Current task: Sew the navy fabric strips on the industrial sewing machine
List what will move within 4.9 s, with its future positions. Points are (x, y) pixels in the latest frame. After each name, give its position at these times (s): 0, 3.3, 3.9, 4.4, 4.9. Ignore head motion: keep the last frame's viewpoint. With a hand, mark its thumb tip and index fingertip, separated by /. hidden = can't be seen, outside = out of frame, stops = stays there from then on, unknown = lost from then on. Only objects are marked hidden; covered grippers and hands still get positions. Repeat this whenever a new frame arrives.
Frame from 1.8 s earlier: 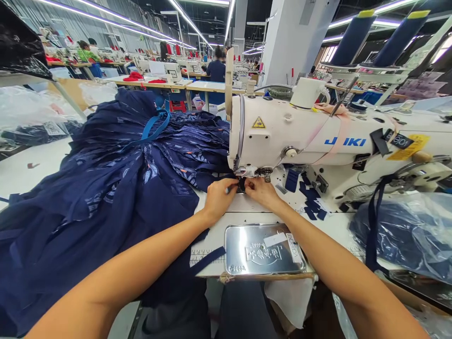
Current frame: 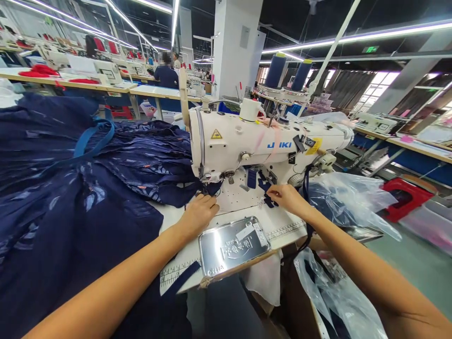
left hand: (215, 207)/(214, 213) (214, 204)/(212, 207) (210, 219)/(211, 220) (207, 222)/(210, 225) (201, 212)/(207, 213)
right hand: (269, 195)/(266, 199) (326, 267)/(328, 280) unknown

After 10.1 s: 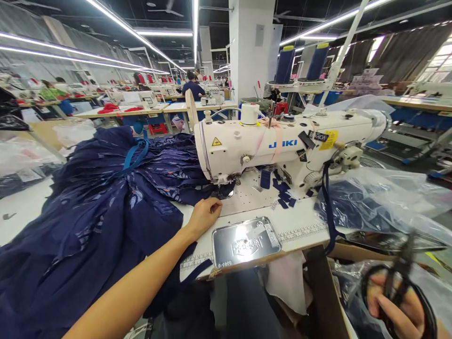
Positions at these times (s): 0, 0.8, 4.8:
black-handled scissors: (398, 281) (241, 222) hidden
left hand: (219, 208)/(222, 210) (217, 204)/(221, 207) (216, 194)/(220, 193)
right hand: (369, 293)/(359, 288) (241, 212)/(240, 237) unknown

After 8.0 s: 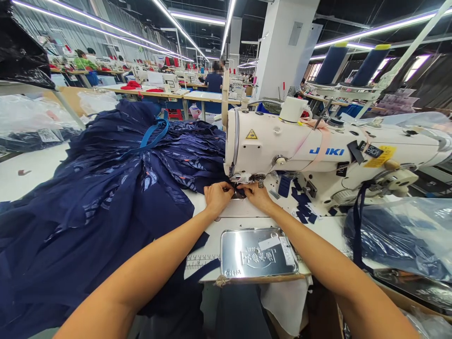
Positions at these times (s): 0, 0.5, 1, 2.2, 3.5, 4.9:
right hand: (246, 190)/(236, 188) (245, 190)/(235, 188) (246, 190)/(236, 188) (237, 189)/(231, 186) (237, 188)/(235, 188) unknown

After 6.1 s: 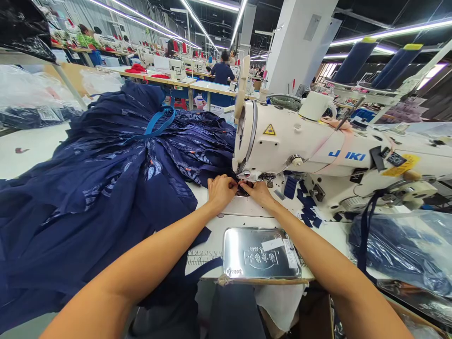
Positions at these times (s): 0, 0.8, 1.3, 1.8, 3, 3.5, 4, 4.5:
navy fabric garment piece: (239, 187) (240, 187) (241, 187) (240, 186) (228, 174) (228, 166) stops
left hand: (235, 186)/(236, 187) (233, 189)/(235, 190) (235, 189)/(238, 187) (232, 190)/(236, 193) (226, 183)/(227, 187) (229, 181)/(229, 186) (225, 178)/(227, 182) (222, 184)/(218, 183)
right hand: (239, 184)/(237, 186) (245, 182)/(244, 183) (254, 203)/(251, 206) (249, 192)/(243, 193) (250, 185)/(244, 187) unknown

